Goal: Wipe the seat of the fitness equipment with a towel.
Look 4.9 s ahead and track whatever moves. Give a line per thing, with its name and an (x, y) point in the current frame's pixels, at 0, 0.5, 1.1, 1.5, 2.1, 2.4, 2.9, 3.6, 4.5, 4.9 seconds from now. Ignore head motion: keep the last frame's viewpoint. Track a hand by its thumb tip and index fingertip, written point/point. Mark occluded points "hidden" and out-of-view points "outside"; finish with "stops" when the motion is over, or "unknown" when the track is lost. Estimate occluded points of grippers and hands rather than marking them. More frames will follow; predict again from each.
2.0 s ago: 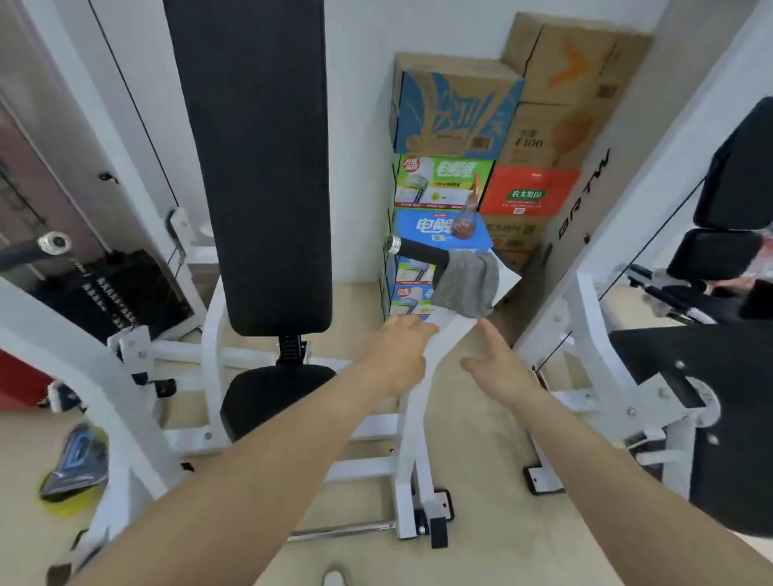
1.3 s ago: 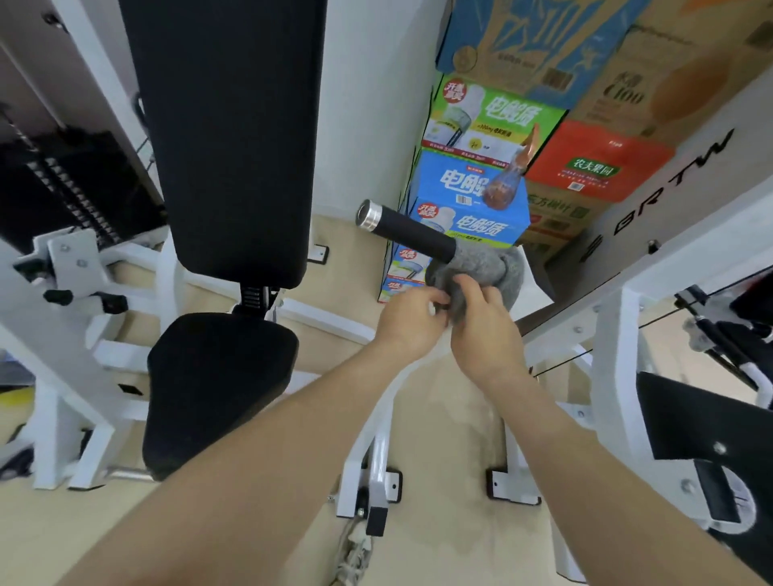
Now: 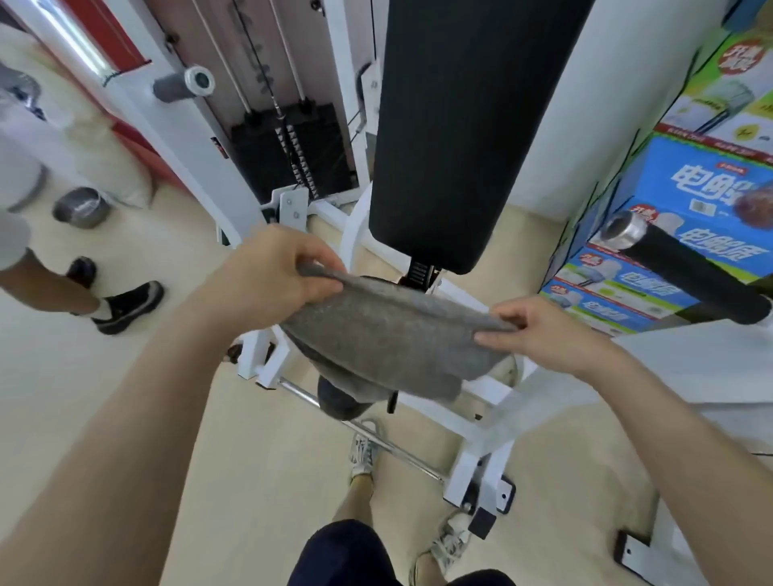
gray towel: (393, 338) (354, 211) (370, 307) (386, 298) (386, 298) (391, 304) (396, 308) (368, 290) (382, 297) (354, 293)
left hand: (343, 280)/(348, 277) (290, 196)/(296, 183) (368, 304)/(368, 287) (379, 277)/(376, 274) (390, 285)/(387, 270) (403, 316)/(405, 296) (415, 320)/(419, 301) (341, 287)/(345, 300) (401, 281)/(400, 286) (347, 276)/(349, 282)
right hand: (471, 337)/(481, 348) (421, 231)/(405, 213) (368, 308)/(374, 290) (384, 280)/(392, 268) (396, 291)/(406, 278) (404, 326)/(418, 312) (415, 327)/(436, 322) (345, 284)/(352, 272) (403, 292)/(409, 291) (352, 274)/(355, 281)

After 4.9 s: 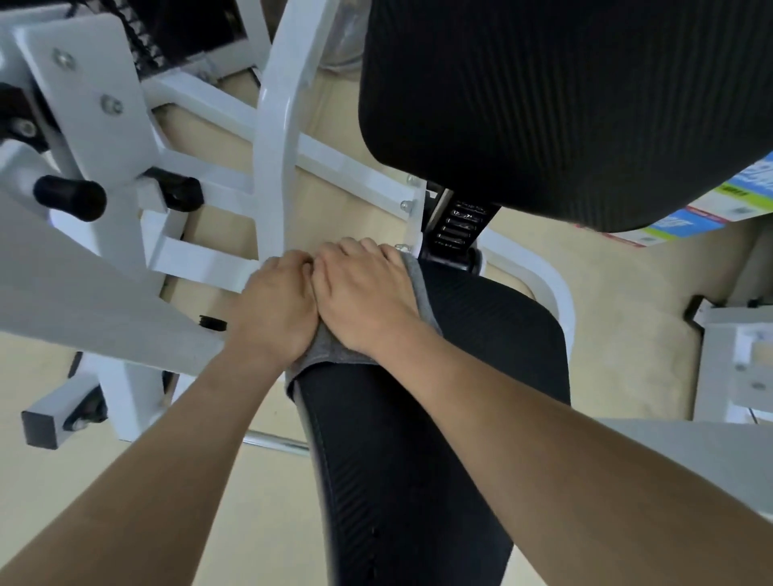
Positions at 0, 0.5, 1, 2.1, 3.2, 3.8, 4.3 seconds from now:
gray towel: (350, 320) (446, 315) (434, 326) (465, 323) (396, 531) (361, 383) (367, 540)
left hand: (306, 264)/(309, 270) (507, 289)/(524, 240) (437, 277)/(423, 255) (505, 305)/(515, 267) outside/(332, 508) (312, 395)/(310, 369) outside/(312, 565)
right hand: (323, 259)/(326, 268) (503, 299)/(497, 300) (454, 288)/(457, 265) (509, 322)/(527, 288) outside/(375, 530) (341, 410)/(326, 346) outside/(357, 542)

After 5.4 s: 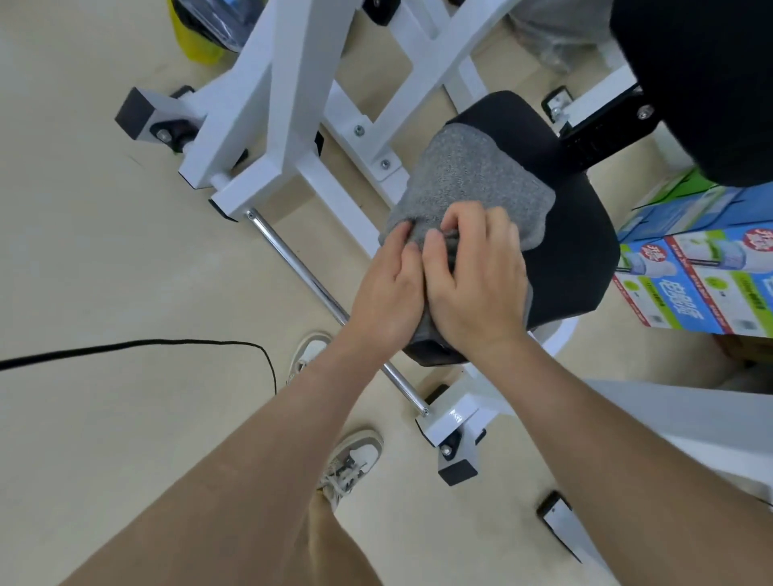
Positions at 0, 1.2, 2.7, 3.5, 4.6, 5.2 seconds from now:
gray towel: (465, 211) (507, 173) (561, 226) (486, 159) (462, 261) (503, 259)
left hand: (418, 234)/(427, 220) (506, 172)/(481, 113) (602, 213)/(603, 177) (463, 132)/(453, 148) (412, 279)/(427, 267) (563, 285)/(556, 230)
right hand: (433, 230)/(446, 231) (517, 176)/(536, 139) (598, 219)/(600, 234) (469, 109)/(441, 119) (427, 255)/(432, 191) (562, 300)/(582, 264)

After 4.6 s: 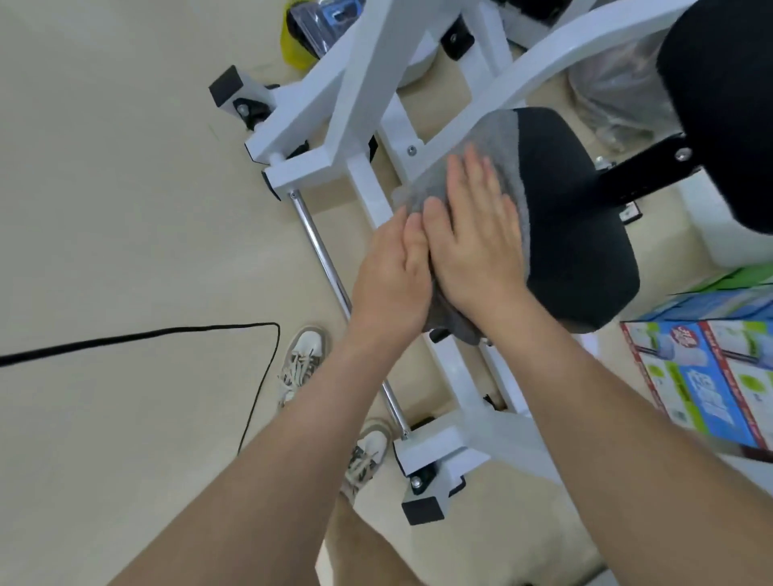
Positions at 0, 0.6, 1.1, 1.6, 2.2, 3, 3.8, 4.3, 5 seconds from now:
gray towel: (469, 217) (512, 242) (567, 288) (555, 270) (516, 263) (457, 260) (472, 237) (502, 243) (538, 265)
left hand: (414, 215)/(434, 220) (567, 277)/(571, 228) (641, 296)/(648, 290) (582, 316)/(617, 307) (552, 281)/(576, 256) (399, 208)/(414, 192) (465, 176)/(471, 195) (550, 202)/(555, 162) (602, 288)/(625, 262)
right hand: (435, 199)/(456, 151) (564, 295)/(594, 273) (620, 301)/(594, 285) (552, 313)/(525, 301) (546, 290)/(518, 293) (485, 306)/(508, 276) (449, 207)/(478, 172) (534, 225)/(554, 198) (581, 297)/(582, 309)

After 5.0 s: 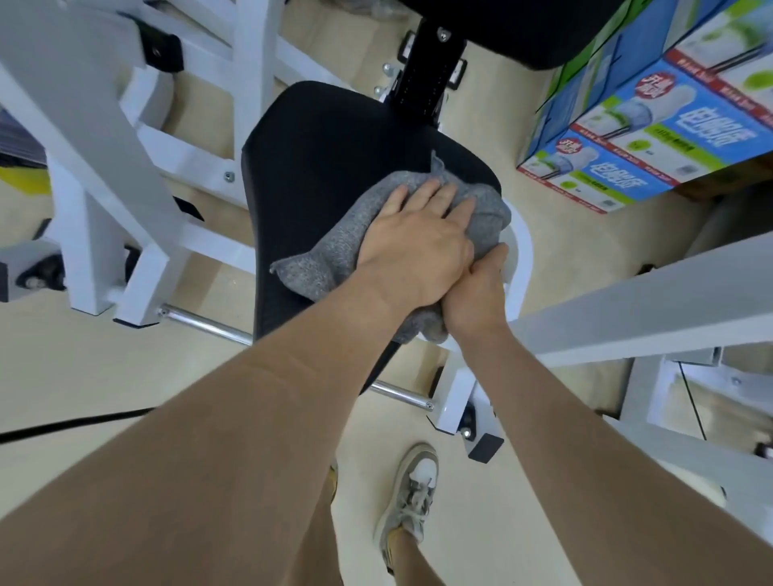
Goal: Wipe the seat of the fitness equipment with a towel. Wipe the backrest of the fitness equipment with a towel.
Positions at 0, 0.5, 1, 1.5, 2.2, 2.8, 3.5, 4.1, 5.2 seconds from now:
gray towel: (405, 242) (358, 357) (336, 318) (328, 227) (342, 428) outside hidden hidden hidden
left hand: (467, 229)/(470, 184) (395, 379)/(401, 319) (289, 298)/(252, 256) (256, 215)/(271, 207) (386, 460)/(390, 480) unknown
right hand: (459, 243)/(470, 244) (385, 404)/(370, 408) (346, 331)/(360, 251) (277, 229)/(272, 175) (405, 452)/(365, 425) outside unknown

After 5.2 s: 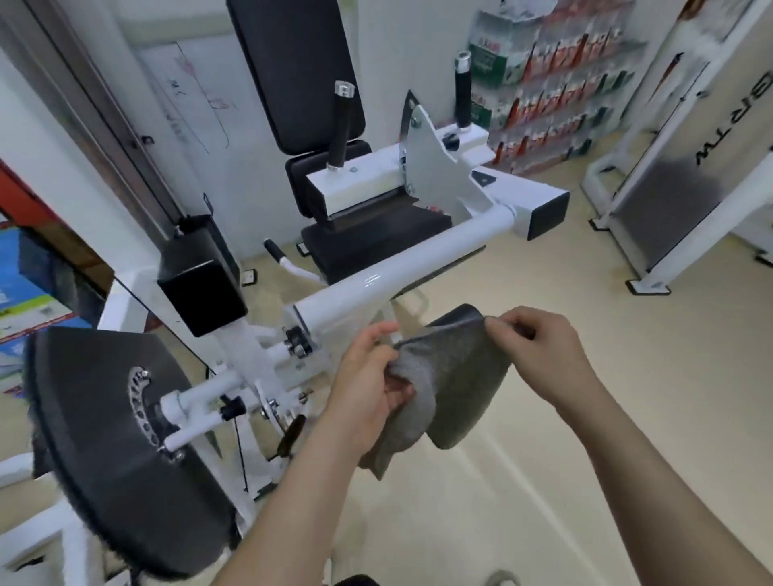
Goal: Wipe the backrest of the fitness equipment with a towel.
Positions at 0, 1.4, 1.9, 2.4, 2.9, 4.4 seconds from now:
gray towel: (437, 381) (553, 221) (482, 228) (450, 255) (460, 254) (404, 287)
left hand: (395, 354)/(404, 330) (519, 222)/(521, 231) (449, 233)/(455, 229) (428, 238)/(427, 231) (431, 253)/(438, 246) (393, 271)/(378, 265)
right hand: (488, 319)/(489, 339) (554, 200)/(559, 196) (485, 190)/(487, 196) (457, 215)/(453, 217) (465, 217)/(455, 202) (406, 288)/(399, 259)

